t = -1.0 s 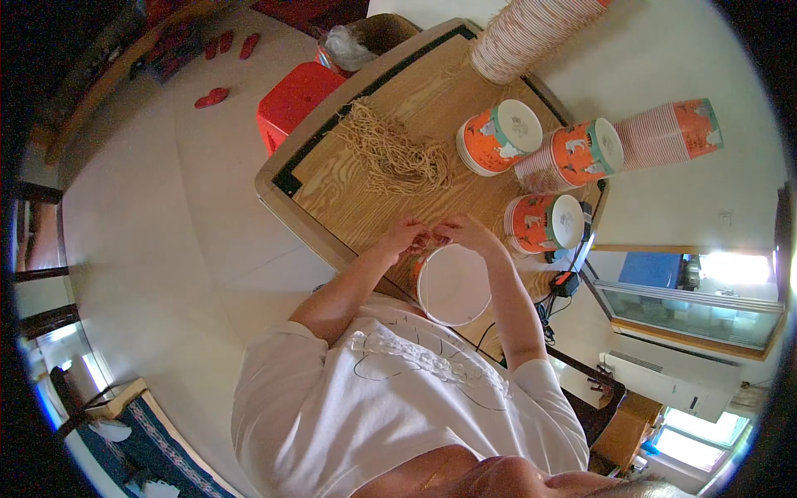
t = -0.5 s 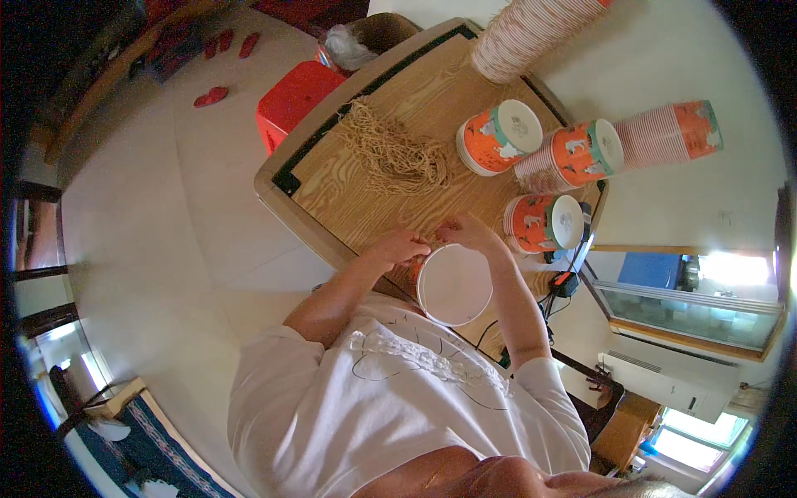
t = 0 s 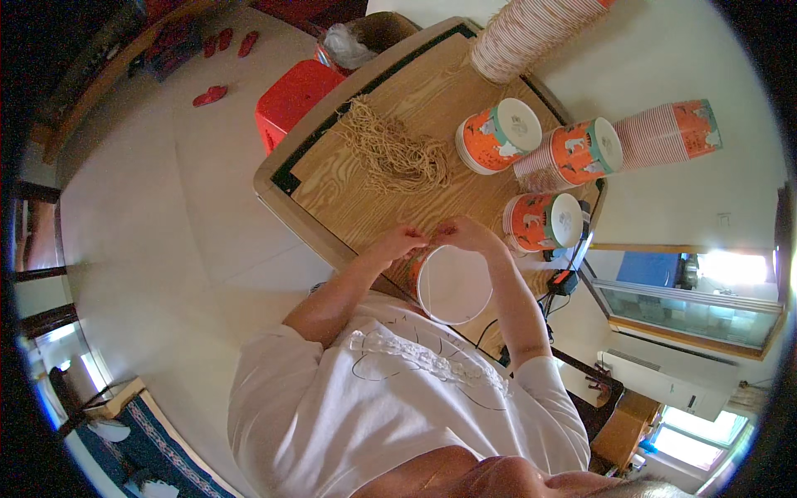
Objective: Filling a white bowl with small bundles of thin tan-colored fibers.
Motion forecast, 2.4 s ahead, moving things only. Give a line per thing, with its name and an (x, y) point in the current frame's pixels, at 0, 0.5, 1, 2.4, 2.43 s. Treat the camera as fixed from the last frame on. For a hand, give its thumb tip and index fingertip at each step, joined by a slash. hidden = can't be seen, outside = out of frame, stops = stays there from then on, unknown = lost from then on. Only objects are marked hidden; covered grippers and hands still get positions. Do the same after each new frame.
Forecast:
short piece of tan twine: (431, 239) (431, 246) (438, 244) (456, 232) (461, 232)
left hand: (426, 243)/(424, 244) (419, 251)/(419, 238) (433, 237)/(432, 233) (448, 238)/(439, 242) (454, 238)/(444, 241)
right hand: (437, 241)/(437, 237) (445, 251)/(447, 251) (443, 277)/(443, 264) (454, 232)/(453, 232) (455, 231)/(453, 231)

